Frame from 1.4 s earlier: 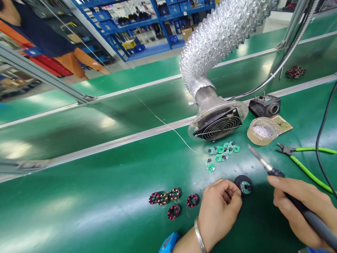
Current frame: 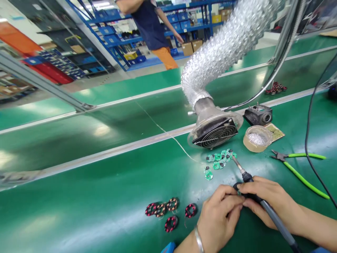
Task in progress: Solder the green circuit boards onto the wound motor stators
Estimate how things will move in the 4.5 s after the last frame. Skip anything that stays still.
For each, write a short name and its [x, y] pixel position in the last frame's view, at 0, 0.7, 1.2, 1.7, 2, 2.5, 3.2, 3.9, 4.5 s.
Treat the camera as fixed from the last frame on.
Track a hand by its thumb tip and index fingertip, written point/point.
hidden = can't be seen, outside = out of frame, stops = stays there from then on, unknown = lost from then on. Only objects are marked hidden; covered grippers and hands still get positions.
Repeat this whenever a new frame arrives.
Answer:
soldering iron: [262, 202] [263, 194] [263, 200] [265, 197] [264, 196] [266, 197] [263, 200] [256, 199] [265, 206]
stator with green circuit board: [241, 193] [249, 226] [246, 231] stops
red wound motor stator: [191, 210] [191, 210] [195, 214] [241, 194] stops
left hand: [238, 205]/[246, 201] [251, 236]/[251, 235] [195, 221]/[201, 208] [243, 204]/[244, 187] [238, 203]/[246, 194] [242, 197]/[238, 201] [239, 197]/[242, 201] [235, 196]/[241, 200] [236, 203]/[243, 204]
right hand: [249, 198]/[240, 195] [255, 192]/[245, 190] [254, 193]/[244, 192] [256, 190]/[244, 189] [256, 189]/[245, 188] [255, 190]/[246, 189] [255, 194]/[244, 191] [245, 196]/[238, 193] [255, 205]/[249, 211]

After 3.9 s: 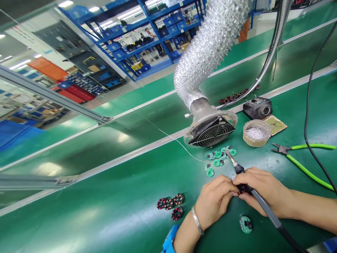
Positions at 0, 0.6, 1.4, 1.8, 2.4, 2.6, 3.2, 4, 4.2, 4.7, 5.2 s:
soldering iron: [254, 193] [262, 200] [261, 189] [262, 196] [259, 205] [267, 192] [257, 193] [252, 197] [253, 198] [260, 200] [271, 196]
round green circuit board: hidden hidden [229, 185] [236, 189] [236, 190] [241, 185] [240, 191] [239, 188] stops
left hand: [234, 191]/[240, 195] [234, 197]/[241, 199] [222, 191]/[228, 194] [225, 192]/[230, 193] [234, 194]/[233, 205] [231, 193]/[235, 191] [227, 194]/[230, 195] [232, 192]/[233, 199] [232, 193]/[234, 198] stops
right hand: [244, 191]/[236, 189] [253, 199]/[245, 205] [243, 195]/[238, 182] [244, 195]/[238, 188] [247, 201]/[235, 203] [253, 188]/[242, 188] [245, 192]/[236, 191] [248, 194]/[227, 190] [247, 193]/[227, 189] [249, 194]/[235, 195] [262, 193]/[245, 182]

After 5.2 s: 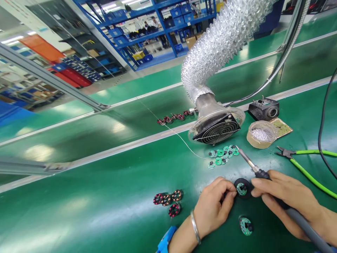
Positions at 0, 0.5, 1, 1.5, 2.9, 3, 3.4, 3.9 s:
soldering iron: [279, 200] [279, 221] [278, 221] [267, 195] [280, 204] [284, 206] stops
right hand: [267, 196]/[252, 183] [275, 218]/[263, 218] [274, 214]/[262, 217] [253, 190]/[239, 184] [272, 205]/[253, 192] [278, 209]/[258, 197] [277, 206]/[263, 206] [279, 204]/[266, 204]

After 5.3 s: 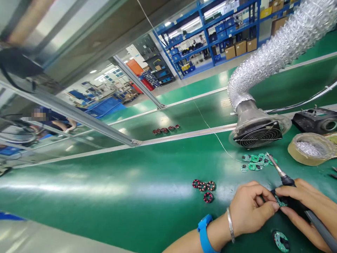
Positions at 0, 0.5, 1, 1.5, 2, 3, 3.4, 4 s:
soldering iron: [302, 204] [305, 219] [327, 217] [333, 231] [335, 231] [304, 207] [313, 210] [309, 212]
red wound motor stator: [281, 202] [275, 197] [277, 199] stops
round green circuit board: [281, 202] [275, 196] [277, 198] stops
left hand: [279, 209]/[276, 209] [274, 205]/[272, 209] [265, 206]/[270, 210] [268, 205]/[270, 210] [268, 205]/[270, 211] unknown
right hand: [288, 204]/[278, 193] [292, 210]/[275, 203] [311, 214]/[293, 191] [328, 228]/[308, 224] [329, 230]/[313, 226] [286, 205]/[277, 193] [292, 207]/[284, 197] [288, 206]/[277, 196]

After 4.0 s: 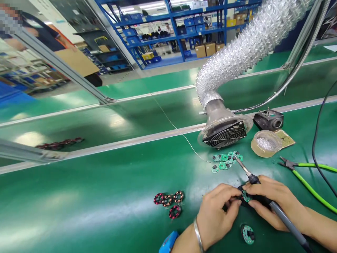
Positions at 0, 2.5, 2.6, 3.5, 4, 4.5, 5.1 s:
soldering iron: [270, 202] [273, 190] [274, 193] [286, 198] [272, 203] [274, 201] [269, 213]
copper wound motor stator: [179, 197] [179, 197] [179, 197] [179, 197] [205, 204] [248, 198] [246, 196]
left hand: [237, 202]/[244, 196] [199, 222]/[191, 187] [209, 213]/[201, 181] [196, 185]/[204, 178] [204, 210]/[210, 196] [243, 203]/[247, 191] [237, 196]/[239, 203]
right hand: [254, 200]/[245, 193] [260, 192]/[254, 187] [262, 190]/[256, 186] [269, 187]/[263, 186] [258, 195]/[252, 194] [262, 192]/[254, 191] [257, 205]/[249, 207]

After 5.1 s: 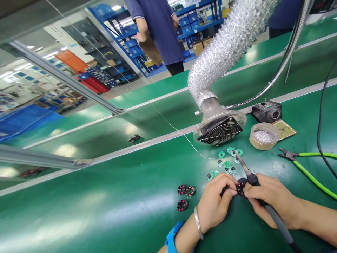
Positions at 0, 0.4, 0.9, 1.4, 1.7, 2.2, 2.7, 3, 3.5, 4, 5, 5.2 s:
soldering iron: [265, 203] [268, 202] [260, 194] [267, 197] [265, 213] [263, 188] [262, 188] [262, 189] [262, 198] [288, 207] [281, 213] [280, 213]
round green circuit board: hidden hidden [225, 185] [224, 186] [232, 188] [244, 191] [243, 189] stops
left hand: [234, 188]/[236, 195] [240, 195]/[246, 197] [222, 188]/[227, 180] [225, 186]/[228, 182] [239, 197]/[232, 170] [239, 195]/[241, 185] [237, 192]/[240, 193] [238, 194]/[240, 195] [237, 194]/[239, 196] stops
right hand: [254, 196]/[245, 198] [255, 198]/[250, 203] [249, 190]/[241, 188] [252, 192]/[244, 191] [253, 200]/[238, 202] [249, 196]/[241, 185] [248, 191]/[240, 186] [249, 195]/[240, 184] [247, 192]/[239, 192] [281, 211]/[261, 193] [273, 215]/[256, 202] [274, 216]/[257, 206]

